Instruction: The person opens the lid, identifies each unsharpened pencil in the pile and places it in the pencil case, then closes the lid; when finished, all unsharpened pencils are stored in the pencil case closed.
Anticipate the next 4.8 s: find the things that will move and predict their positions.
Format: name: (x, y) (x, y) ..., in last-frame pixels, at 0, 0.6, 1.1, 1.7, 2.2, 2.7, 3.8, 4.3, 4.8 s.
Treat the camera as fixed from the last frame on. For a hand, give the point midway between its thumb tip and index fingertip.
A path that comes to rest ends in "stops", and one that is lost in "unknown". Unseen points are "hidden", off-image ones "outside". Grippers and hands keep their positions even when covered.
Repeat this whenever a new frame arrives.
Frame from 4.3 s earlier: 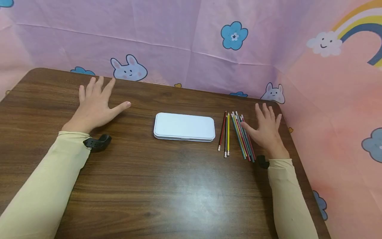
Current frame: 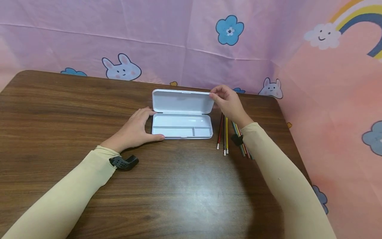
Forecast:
red pencil: (249, 130) (249, 130) (249, 130) (249, 130) (249, 130) (252, 135) (256, 133) (247, 120) (195, 117)
right hand: (203, 95) (202, 96) (200, 100) (236, 115) (242, 134) (245, 137) (257, 146) (251, 132) (208, 120)

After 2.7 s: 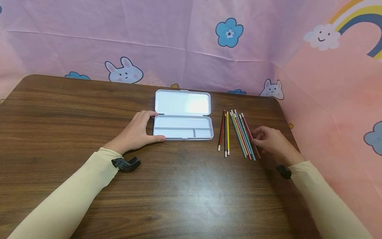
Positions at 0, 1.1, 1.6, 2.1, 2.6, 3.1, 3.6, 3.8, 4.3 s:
red pencil: (251, 136) (256, 134) (246, 121) (195, 118) (184, 122) stops
right hand: (246, 138) (258, 147) (252, 133) (209, 122) (193, 122) (188, 123) (188, 125) (188, 125) (206, 116)

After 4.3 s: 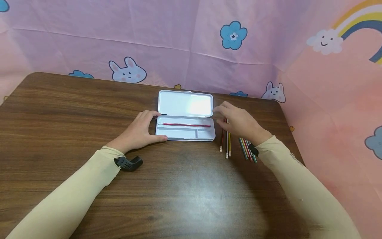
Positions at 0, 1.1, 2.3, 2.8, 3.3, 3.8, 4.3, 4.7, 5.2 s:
green pencil: hidden (252, 138) (252, 131) (252, 131) (251, 130) (211, 111) (184, 121) stops
right hand: (209, 117) (246, 135) (253, 140) (254, 143) (254, 142) (222, 122) (192, 121) (187, 122) (188, 122)

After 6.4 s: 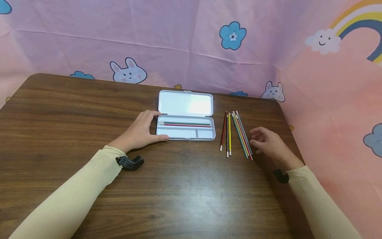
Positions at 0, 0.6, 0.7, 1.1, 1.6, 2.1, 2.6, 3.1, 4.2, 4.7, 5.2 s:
green pencil: (244, 133) (245, 133) (245, 133) (245, 133) (247, 132) (246, 130) (246, 130) (247, 123) (185, 121) stops
right hand: (244, 138) (241, 139) (241, 139) (243, 140) (246, 143) (246, 142) (248, 142) (252, 137) (196, 120) (192, 120) (192, 122)

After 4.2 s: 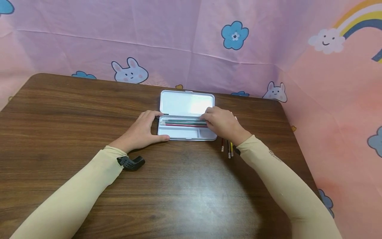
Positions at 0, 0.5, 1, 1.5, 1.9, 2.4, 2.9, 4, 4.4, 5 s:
red patterned pencil: (246, 138) (246, 138) (246, 138) (246, 138) (246, 138) (246, 139) (248, 136) (245, 128) (247, 115) (219, 102)
right hand: (198, 120) (194, 121) (194, 122) (227, 121) (242, 134) (241, 139) (244, 142) (246, 139) (250, 128) (227, 114)

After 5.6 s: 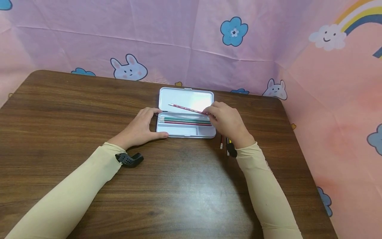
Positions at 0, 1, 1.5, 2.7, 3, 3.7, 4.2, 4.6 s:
red patterned pencil: (190, 110) (187, 120) (187, 120) (190, 118) (185, 119) stops
right hand: (201, 115) (194, 121) (197, 120) (203, 118) (199, 118) (195, 120) (232, 122) (238, 136)

